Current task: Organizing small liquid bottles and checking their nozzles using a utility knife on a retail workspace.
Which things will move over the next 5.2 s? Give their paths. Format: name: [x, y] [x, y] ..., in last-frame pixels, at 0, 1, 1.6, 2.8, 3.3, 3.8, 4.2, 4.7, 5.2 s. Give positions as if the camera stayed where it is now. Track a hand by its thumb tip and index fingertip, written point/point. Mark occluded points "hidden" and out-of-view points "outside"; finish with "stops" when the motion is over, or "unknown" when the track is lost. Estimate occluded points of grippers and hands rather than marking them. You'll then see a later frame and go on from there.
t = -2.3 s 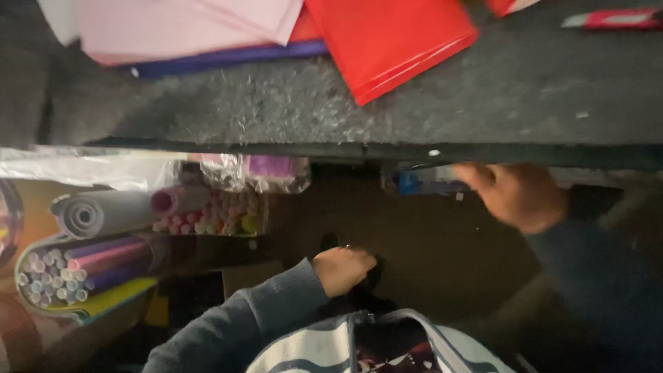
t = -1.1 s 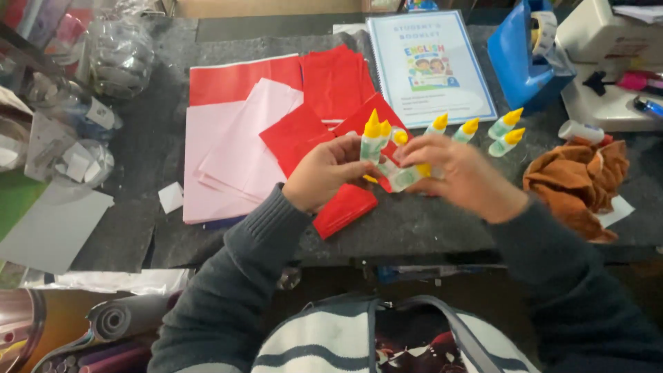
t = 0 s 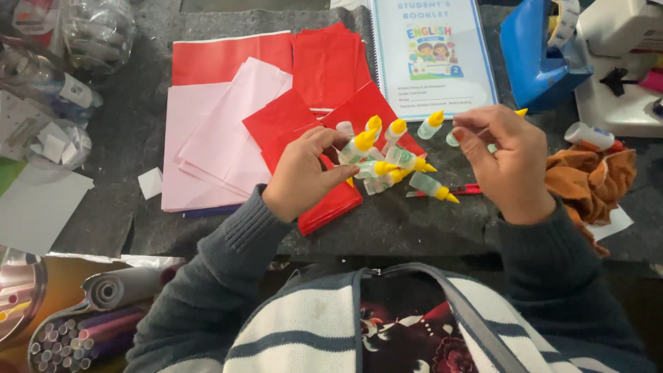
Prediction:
small clear bottle with yellow nozzle: hidden [439, 103] [441, 78] [449, 83] [440, 78] [421, 91] [420, 97] [414, 94] [413, 91]
small clear bottle with yellow nozzle: [352, 151] [383, 74] [428, 41] stops
yellow nozzle cap: hidden [464, 94] [464, 67] [500, 53] [508, 52] [461, 85] [467, 83] [464, 88] [462, 87]
left hand: [355, 171]/[350, 143] [379, 90]/[373, 73] [450, 100]/[438, 74] [440, 72]/[456, 82] [441, 91]/[454, 69] [449, 86]/[450, 70] [449, 98]/[455, 75] [445, 100]/[455, 84] [446, 104]/[448, 94]
right hand: [455, 129]/[462, 119] [461, 101]/[461, 88] [472, 70]/[479, 54] [491, 69]/[490, 43] [528, 52]/[506, 41] [464, 94]/[461, 75] [456, 101]/[467, 67] [455, 107]/[468, 70] [458, 109]/[475, 76]

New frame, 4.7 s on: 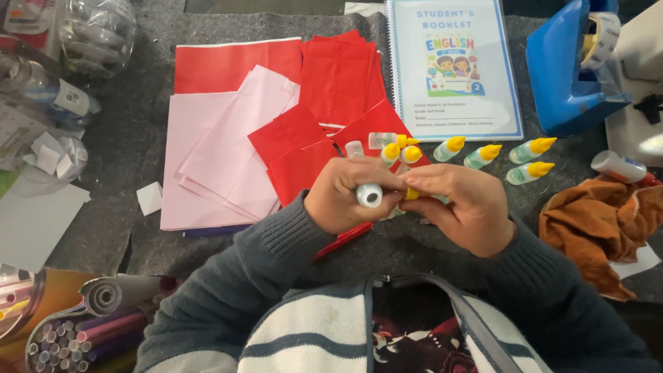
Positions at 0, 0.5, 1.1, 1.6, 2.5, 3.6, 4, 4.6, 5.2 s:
small clear bottle with yellow nozzle: [368, 195] [367, 190] [374, 174] [373, 177] [376, 191] [377, 199] [374, 183] [382, 181] [383, 196]
yellow nozzle cap: [412, 193] [413, 188] [403, 178] [408, 183] [409, 188] [403, 199] [407, 188] [406, 194] [411, 194]
left hand: [396, 202]/[405, 188] [398, 204]/[400, 195] [401, 188]/[407, 173] [402, 189]/[414, 176] [407, 206]/[415, 176] [406, 215]/[409, 187] [403, 209]/[410, 178] [405, 199]/[414, 190] [413, 209]/[417, 190]
right hand: [406, 207]/[413, 180] [411, 207]/[425, 179] [419, 192]/[414, 167] [411, 198]/[423, 194] [425, 181]/[417, 210] [415, 202]/[416, 216] [414, 199]/[418, 201] [409, 209]/[427, 207] [429, 190]/[427, 218]

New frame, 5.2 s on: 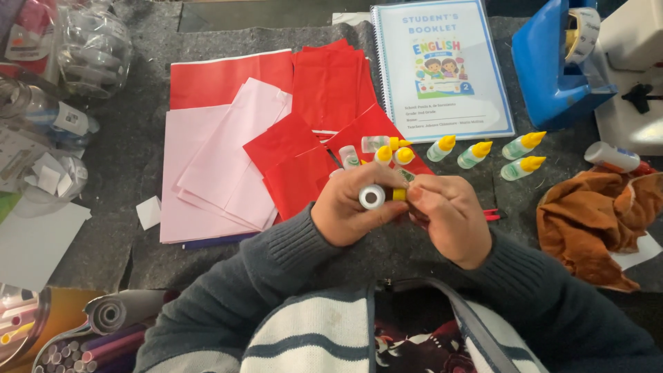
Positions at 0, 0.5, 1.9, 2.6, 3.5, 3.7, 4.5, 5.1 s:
small clear bottle with yellow nozzle: [371, 197] [352, 194] [354, 170] [364, 171] [348, 149] [351, 152] [356, 150] [347, 150]
red utility knife: [487, 214] [487, 214] [487, 214] [487, 214] [487, 214] [487, 214] [452, 217] [431, 197]
yellow nozzle cap: [399, 194] [378, 171] [380, 178] [392, 183] [374, 171] [378, 173] [383, 172] [375, 168]
left hand: [401, 208]/[404, 189] [380, 190]/[374, 178] [380, 187]/[379, 169] [388, 189]/[396, 179] [368, 150]/[379, 156] [373, 157]/[378, 160] [378, 157]/[381, 160] [365, 150]/[371, 157]
right hand: [416, 189]/[417, 216] [448, 145]/[457, 176] [448, 163]/[442, 165] [408, 185]/[403, 174] [480, 181]/[484, 172] [492, 191]/[483, 181] [465, 225]/[460, 212] [434, 209]/[427, 189]

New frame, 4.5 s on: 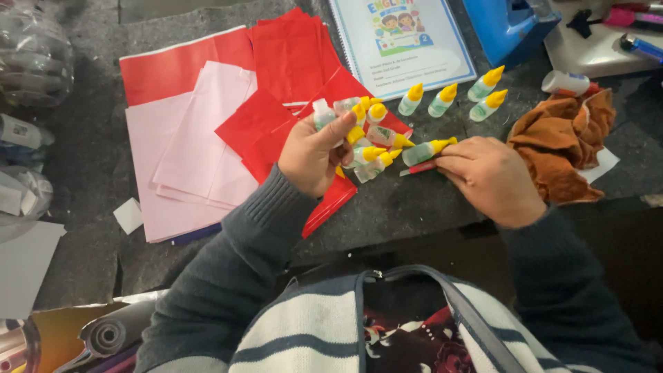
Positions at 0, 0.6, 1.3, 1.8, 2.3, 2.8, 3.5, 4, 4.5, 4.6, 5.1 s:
small clear bottle with yellow nozzle: [324, 116] [315, 119] [309, 120] [315, 123] [319, 129] [317, 125] [313, 122] [323, 128] [331, 132] [327, 130] [337, 140]
red utility knife: [429, 166] [404, 144] [357, 129] [355, 136] hidden hidden [414, 172] [432, 170] [410, 177] stops
yellow nozzle cap: [355, 135] [346, 133] [346, 133] [347, 144] [352, 152] [350, 149] [348, 144] [359, 134] [366, 153] [361, 149] [366, 156]
tiny yellow nozzle tip cover: hidden hidden hidden hidden hidden hidden hidden hidden hidden [452, 142] [456, 128]
left hand: [347, 119]/[351, 123] [333, 115]/[341, 122] [330, 117]/[337, 127] [336, 126]/[340, 128] [345, 134]/[345, 138] [340, 131]/[345, 133] [330, 134]/[333, 136] [348, 141]/[343, 131] [356, 144]/[356, 138] [353, 138]/[357, 132] [362, 158]/[357, 150]
right hand: [444, 175]/[436, 163] [411, 162]/[401, 144] [377, 147]/[368, 125] [376, 151]/[369, 140] [357, 157]/[369, 146] [377, 160]/[392, 153] [415, 182]/[420, 174] [432, 182]/[435, 163] [438, 138]/[437, 128] [448, 128]/[449, 120] [451, 135]/[458, 124]

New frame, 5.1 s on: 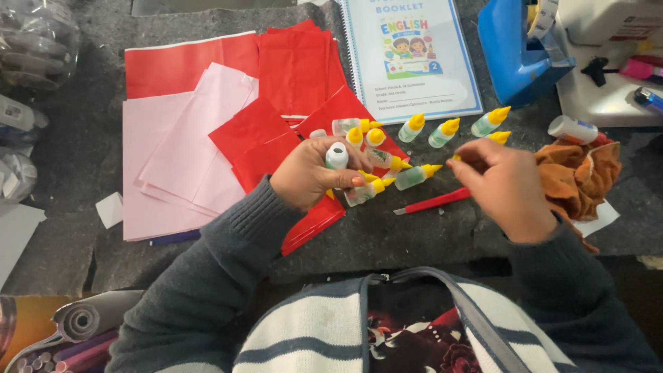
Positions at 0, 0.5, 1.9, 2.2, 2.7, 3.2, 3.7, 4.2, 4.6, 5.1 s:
small clear bottle with yellow nozzle: [337, 157] [332, 158] [323, 154] [326, 156] [330, 169] [336, 164] [349, 183] [354, 185] stops
yellow nozzle cap: [365, 177] [362, 171] [369, 160] [362, 161] [365, 170] [376, 155] [364, 180] [370, 184] stops
tiny yellow nozzle tip cover: [457, 159] [375, 169] [387, 157] [378, 161] [378, 170] [390, 154] [388, 168] [386, 181] [383, 184] [430, 160]
left hand: [360, 178]/[356, 170] [357, 180]/[364, 164] [356, 175]/[361, 155] [356, 174]/[363, 155] [362, 184]/[369, 163] [363, 183]/[361, 154] [371, 194]/[357, 181] [363, 201]/[356, 179] stops
right hand: [451, 164]/[459, 154] [382, 176]/[370, 159] [385, 165]/[385, 153] [378, 171]/[378, 155] [373, 178]/[377, 164] [385, 165]/[385, 150] [385, 185]/[368, 165] [373, 205]/[370, 165] [371, 205]/[367, 170] [364, 196]/[385, 192]

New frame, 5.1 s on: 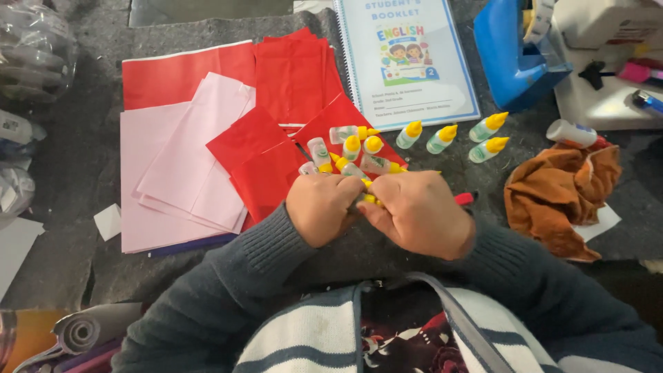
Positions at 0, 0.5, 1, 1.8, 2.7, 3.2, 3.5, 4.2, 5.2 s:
small clear bottle with yellow nozzle: [356, 201] [434, 141] [470, 129] hidden [457, 135] stops
small clear bottle with yellow nozzle: hidden [414, 184] [414, 184] [387, 183] [354, 215] [350, 225] [350, 201] [351, 199] [341, 189]
yellow nozzle cap: [369, 199] [465, 141] [480, 120] [469, 125] stops
yellow nozzle cap: hidden [433, 176] [433, 176] [409, 172] [371, 209] [368, 220] [366, 193] [391, 164] [423, 184]
tiny yellow nozzle tip cover: [429, 172] [483, 145] [481, 135] [477, 121] stops
left hand: [361, 212]/[356, 193] [370, 191]/[363, 154] [369, 174]/[355, 172] [381, 217]/[379, 166] [363, 240]/[371, 224] [354, 256]/[358, 247] [363, 223]/[374, 203] [367, 214]/[363, 205] [363, 199]/[357, 185]
right hand: [363, 207]/[385, 204] [450, 158]/[464, 140] [477, 131]/[482, 111] [411, 187]/[409, 167] [352, 223]/[371, 210] [370, 238]/[355, 213] [367, 210]/[357, 185] [395, 179]/[383, 159] [419, 197]/[421, 173]

